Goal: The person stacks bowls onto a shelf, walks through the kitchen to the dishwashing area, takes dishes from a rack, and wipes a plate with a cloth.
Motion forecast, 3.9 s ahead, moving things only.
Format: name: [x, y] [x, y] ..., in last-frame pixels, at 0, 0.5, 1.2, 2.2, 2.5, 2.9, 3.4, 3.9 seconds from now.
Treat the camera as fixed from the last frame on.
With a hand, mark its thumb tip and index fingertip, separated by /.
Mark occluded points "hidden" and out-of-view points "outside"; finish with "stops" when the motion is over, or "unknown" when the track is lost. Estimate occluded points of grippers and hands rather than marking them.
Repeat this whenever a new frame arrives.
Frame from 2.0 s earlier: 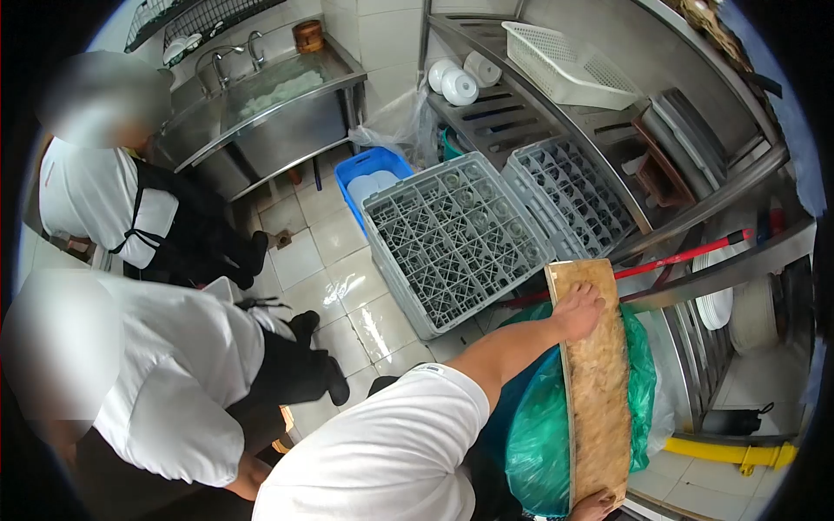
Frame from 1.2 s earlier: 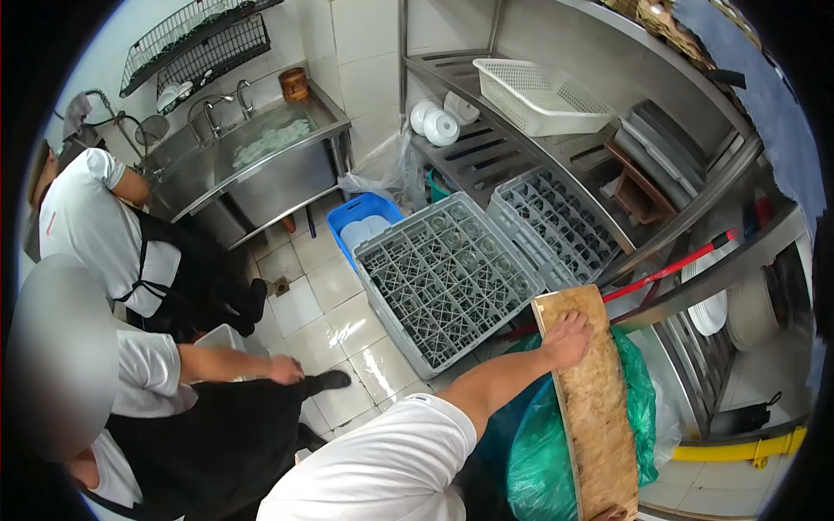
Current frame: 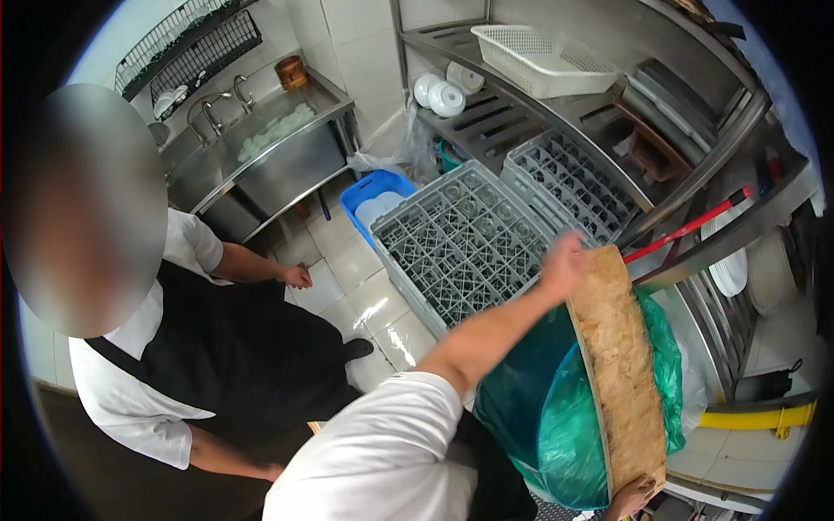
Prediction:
left hand: [585, 254]/[578, 235] [413, 230]/[407, 223] [621, 340]/[627, 315] stops

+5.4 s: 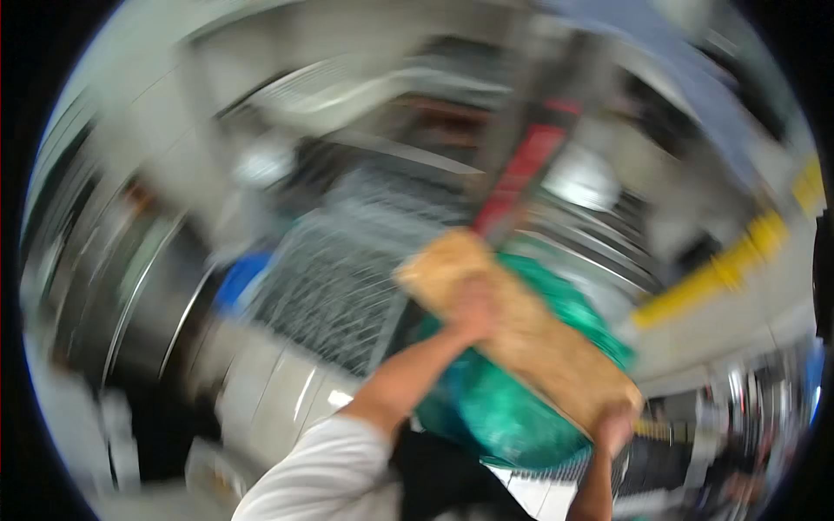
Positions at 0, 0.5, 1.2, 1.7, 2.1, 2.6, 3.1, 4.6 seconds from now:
left hand: [493, 301]/[487, 282] [506, 313]/[505, 291] [503, 303]/[500, 291] [499, 304]/[493, 278] [497, 305]/[490, 280] [497, 304]/[490, 282] [497, 304]/[489, 282] [502, 306]/[498, 279]
right hand: [615, 404]/[626, 394] [617, 404]/[633, 405] [613, 403]/[629, 401] [616, 399]/[630, 397] [616, 398]/[632, 397] [619, 400]/[637, 396] [619, 398]/[640, 395] [622, 406]/[645, 409]

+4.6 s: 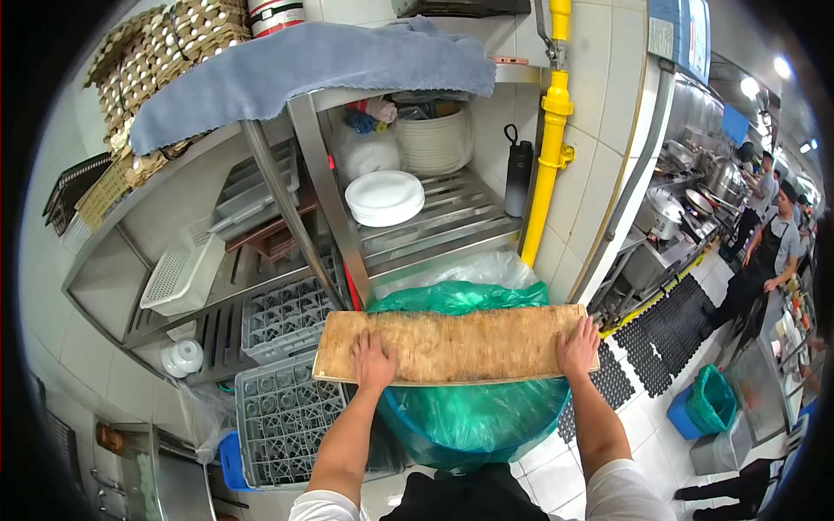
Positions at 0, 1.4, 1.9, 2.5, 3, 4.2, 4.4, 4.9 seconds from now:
left hand: [392, 345]/[375, 329] [368, 365]/[364, 356] outside outside outside outside [266, 520]/outside [208, 418]/[213, 422]
right hand: [563, 331]/[587, 314] [559, 330]/[574, 318] [559, 333]/[571, 318] [419, 417]/[421, 390] [371, 497]/[357, 476] [210, 311]/[208, 295] [224, 288]/[223, 274] [238, 277]/[244, 262]

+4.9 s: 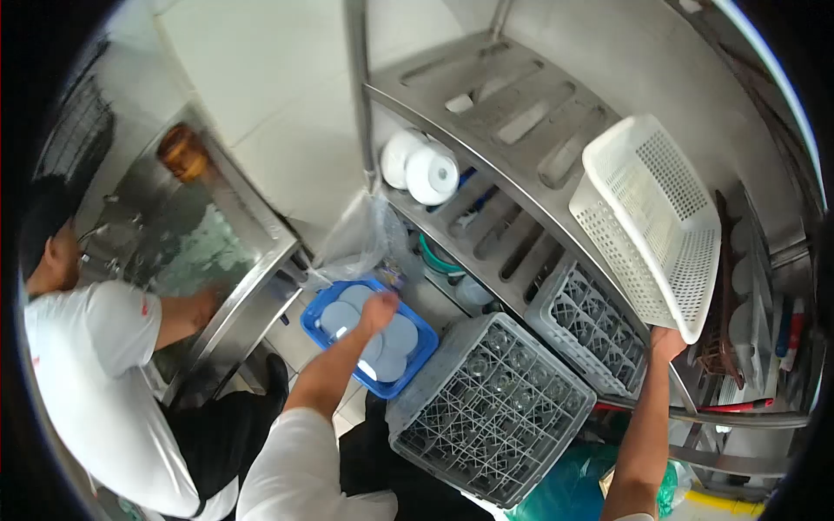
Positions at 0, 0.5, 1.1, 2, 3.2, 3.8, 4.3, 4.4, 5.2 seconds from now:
small white bowl: [431, 175] [432, 177] [489, 276] [506, 398] [508, 405] stops
small white bowl: [401, 159] [401, 159] [401, 159] [401, 159] [455, 263] [504, 428] [507, 406] stops
left hand: [394, 295]/[393, 302] [428, 174]/[415, 177] [482, 307]/[478, 300] [488, 383]/[489, 376] [447, 288]/[442, 280] [477, 453]/[478, 451] [481, 434]/[487, 430] [479, 432]/[489, 426] [309, 435]/[301, 418]
right hand: [666, 308]/[680, 301] [665, 342]/[675, 334] [677, 334]/[685, 324] [675, 338]/[685, 329] [668, 322]/[680, 310] [669, 300]/[678, 300] [669, 302]/[678, 301] [668, 302]/[678, 304] [663, 329]/[682, 323]

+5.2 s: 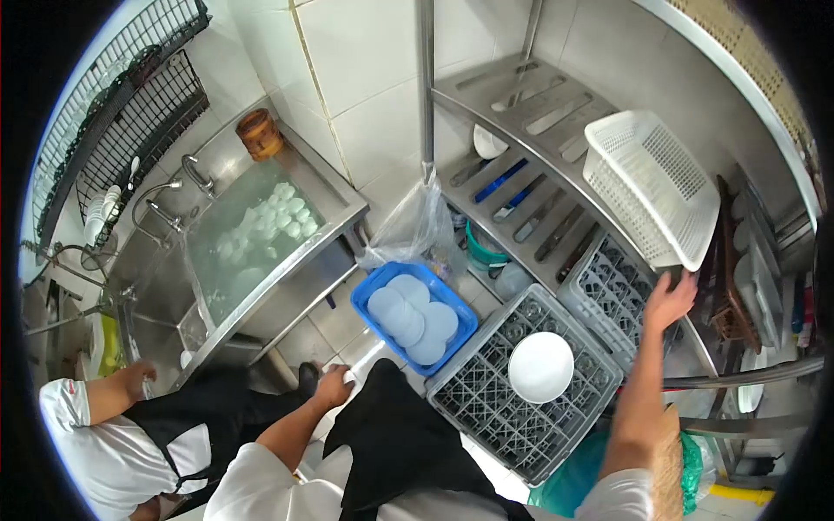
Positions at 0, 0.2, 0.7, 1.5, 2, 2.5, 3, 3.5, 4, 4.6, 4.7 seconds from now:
large white plate: [490, 142] [490, 142] [490, 142] [499, 140] [490, 176] [429, 344] [500, 492] outside outside [644, 507] [647, 504]
left hand: [353, 382]/[348, 366] [339, 367]/[333, 354] [449, 208]/[449, 200] [488, 141]/[486, 140] [487, 182]/[488, 177] [415, 360]/[420, 353] [464, 512]/[467, 510] outside [631, 466]/[645, 441] [638, 464]/[649, 438] [633, 472]/[642, 447]
right hand: [670, 273]/[686, 268] [596, 292]/[615, 274] [518, 146]/[536, 112] [519, 150]/[542, 117] [517, 147]/[542, 116] [474, 284]/[520, 269] outside/[506, 505] outside outside outside outside

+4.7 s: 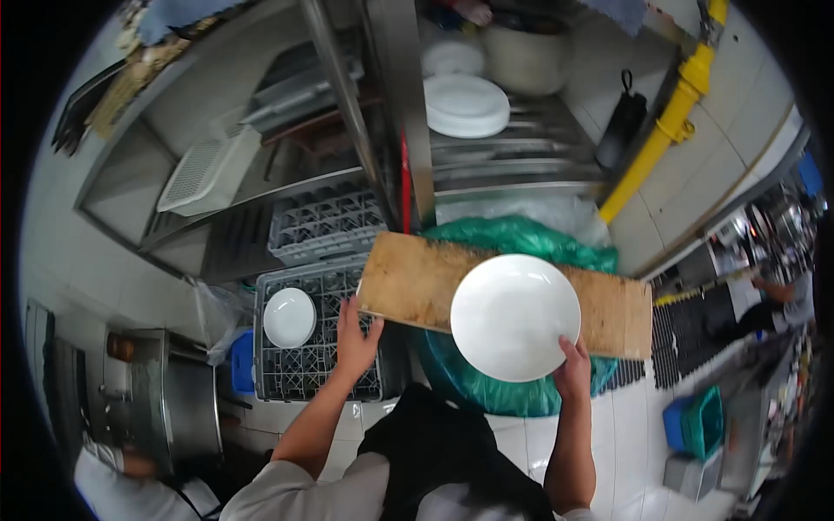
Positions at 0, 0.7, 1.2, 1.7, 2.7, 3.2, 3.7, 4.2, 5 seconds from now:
large white plate: [516, 318] [527, 291] [527, 291] [527, 291] [527, 291] [527, 291] [527, 291] [527, 291] hidden
blue-grey cloth: [182, 13] [182, 13] [182, 13] hidden [523, 409] [526, 430] [491, 425] [495, 371] [457, 349]
left hand: [379, 321]/[353, 295] [409, 373]/[379, 346] [366, 394]/[352, 380] [346, 388]/[335, 377] [456, 330]/[475, 318] [511, 362]/[537, 351] [431, 325]/[475, 317] [372, 283]/[417, 273] [333, 280]/[330, 260]
right hand: [563, 338]/[561, 318] [567, 211]/[568, 177] outside unknown

